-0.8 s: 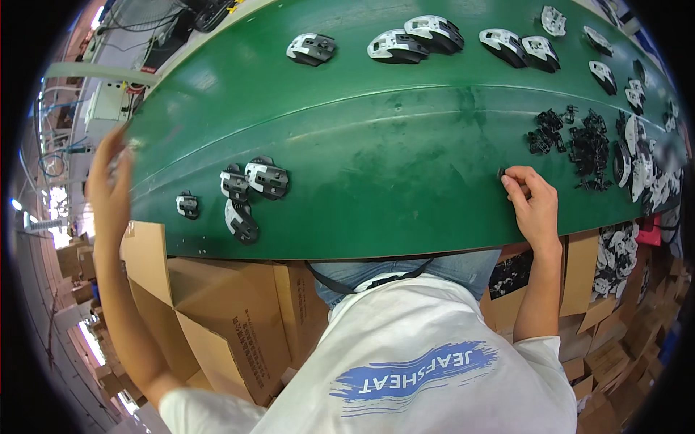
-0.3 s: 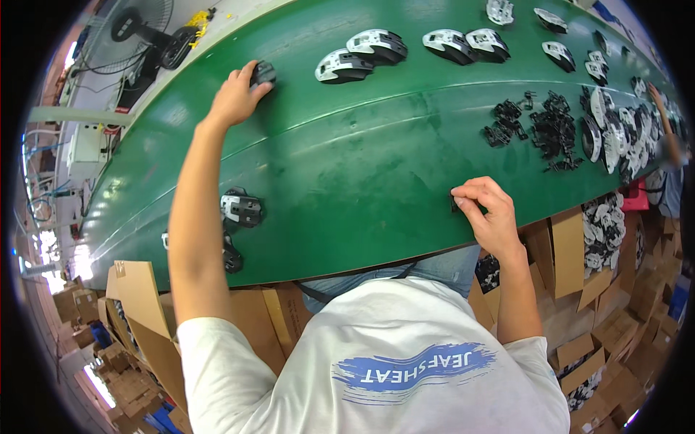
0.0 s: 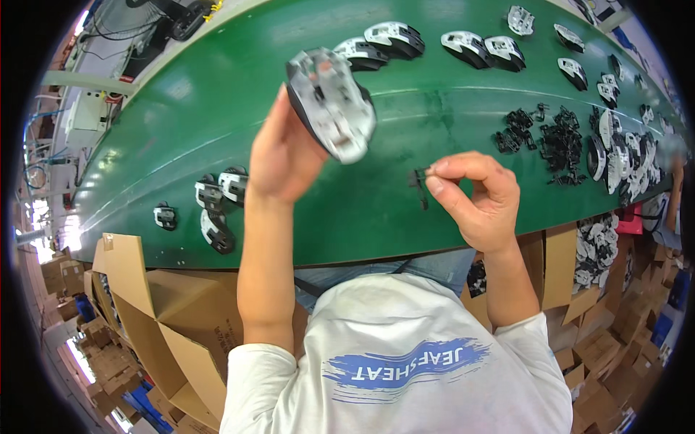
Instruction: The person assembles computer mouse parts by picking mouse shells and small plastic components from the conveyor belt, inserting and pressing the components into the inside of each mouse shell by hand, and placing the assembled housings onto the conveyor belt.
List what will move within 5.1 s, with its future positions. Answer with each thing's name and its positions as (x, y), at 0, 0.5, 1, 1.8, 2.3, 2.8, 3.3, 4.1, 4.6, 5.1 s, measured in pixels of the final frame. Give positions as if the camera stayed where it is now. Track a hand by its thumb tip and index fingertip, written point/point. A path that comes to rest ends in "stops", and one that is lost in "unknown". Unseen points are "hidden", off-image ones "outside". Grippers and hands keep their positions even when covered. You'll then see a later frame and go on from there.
black and white mouse shell: (330, 105) (396, 200) (399, 220) (386, 223) (389, 230) (395, 243) (402, 255) (406, 237) (400, 247) hidden
small black plastic bracket: (419, 184) (394, 195) (394, 219) (385, 219) (389, 227) (399, 241) (403, 256) (396, 250) (392, 246) hidden
left hand: (276, 88)/(322, 64) (348, 175)/(400, 155) (355, 188)/(408, 174) (376, 235)/(374, 198) (377, 240)/(376, 204) (386, 246)/(394, 207) (351, 225)/(407, 208) (379, 247)/(393, 198) (363, 240)/(378, 196) unknown
right hand: (429, 184)/(436, 173) (408, 201)/(413, 193) (418, 207)/(420, 186) (403, 233)/(399, 178) (404, 237)/(398, 189) (417, 259)/(405, 182) (420, 285)/(426, 182) (412, 276)/(404, 263) (465, 223)/(460, 208) (493, 150)/(503, 135)

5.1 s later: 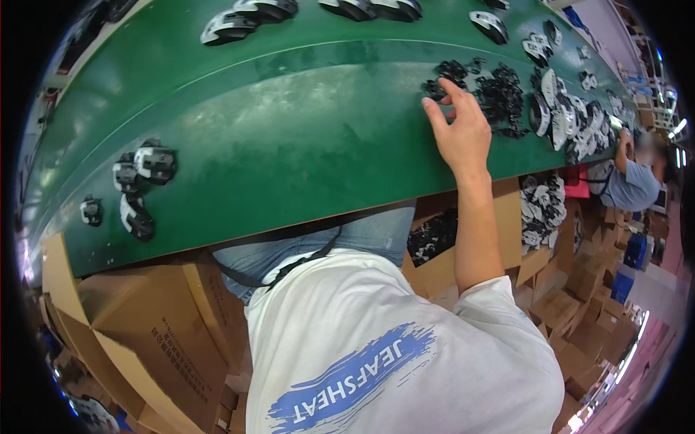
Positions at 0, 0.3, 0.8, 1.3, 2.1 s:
small black plastic bracket: (432, 90) (434, 96) (419, 139) (412, 158) (297, 142)
black and white mouse shell: (228, 28) (228, 28) (228, 28) (229, 32) (304, 151)
right hand: (430, 102)/(441, 87) (437, 97)/(441, 89) (420, 139)/(425, 137) (416, 165)/(421, 161) (310, 141)/(318, 129)

